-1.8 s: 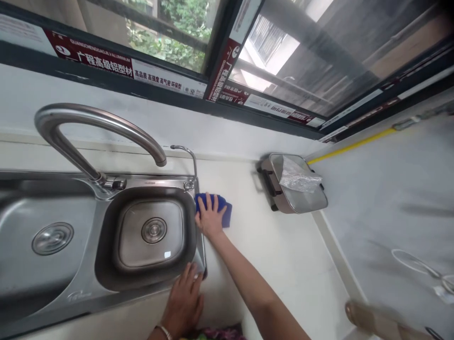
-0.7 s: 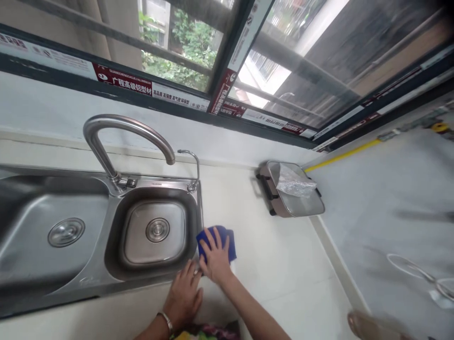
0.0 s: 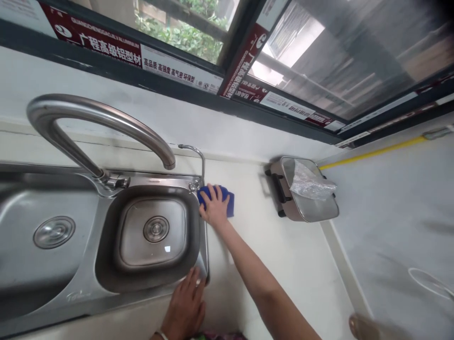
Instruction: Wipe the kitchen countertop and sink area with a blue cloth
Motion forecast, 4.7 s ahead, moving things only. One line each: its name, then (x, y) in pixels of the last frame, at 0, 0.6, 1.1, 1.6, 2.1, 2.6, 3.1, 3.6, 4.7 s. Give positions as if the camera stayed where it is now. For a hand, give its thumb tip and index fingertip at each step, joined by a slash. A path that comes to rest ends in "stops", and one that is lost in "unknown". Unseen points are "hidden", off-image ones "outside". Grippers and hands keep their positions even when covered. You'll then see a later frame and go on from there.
blue cloth: (216, 200) (216, 210) (224, 270) (223, 255) (221, 246) (213, 279) (153, 304) (38, 323) (91, 229)
left hand: (198, 300)/(205, 280) (198, 300)/(205, 281) (164, 303)/(169, 283) outside/(100, 318) (104, 339)/(102, 316) (107, 338)/(102, 315) outside outside outside
right hand: (202, 206)/(201, 193) (202, 217)/(199, 206) (209, 289)/(203, 277) (208, 267)/(203, 252) (203, 260)/(199, 248) (189, 298)/(185, 289) (120, 335)/(120, 309) outside (76, 245)/(71, 237)

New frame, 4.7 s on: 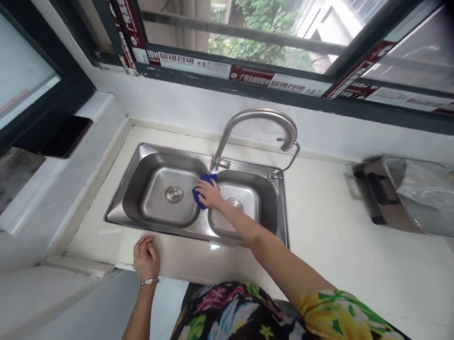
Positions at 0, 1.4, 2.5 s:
blue cloth: (205, 190) (203, 244) (124, 229)
left hand: (149, 244)/(153, 238) (146, 248)/(150, 242) (153, 259)/(160, 261)
right hand: (199, 197)/(194, 192) (195, 248)/(189, 237) (110, 236)/(107, 224)

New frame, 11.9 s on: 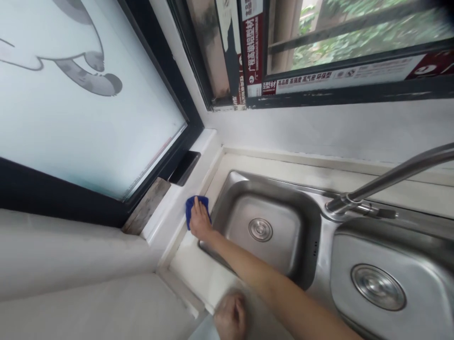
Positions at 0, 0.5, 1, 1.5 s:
blue cloth: (197, 211) (209, 182) (193, 223) (186, 241)
right hand: (192, 221)/(192, 205) (207, 191)/(206, 178) (190, 236)/(186, 220) (183, 264)/(175, 242)

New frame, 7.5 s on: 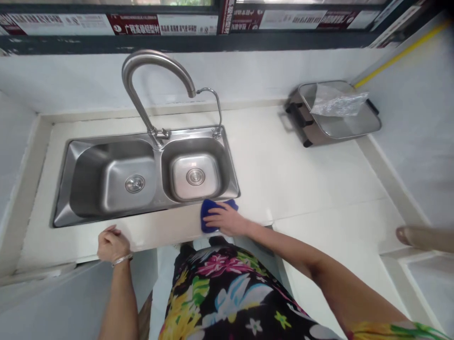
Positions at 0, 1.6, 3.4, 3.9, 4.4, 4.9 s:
blue cloth: (217, 213) (217, 225) (321, 208) (276, 205) (250, 165) (239, 133)
right hand: (219, 228)/(206, 227) (214, 236)/(202, 230) (308, 209)/(310, 197) (262, 212)/(262, 196) (242, 177)/(236, 164) (231, 143)/(227, 131)

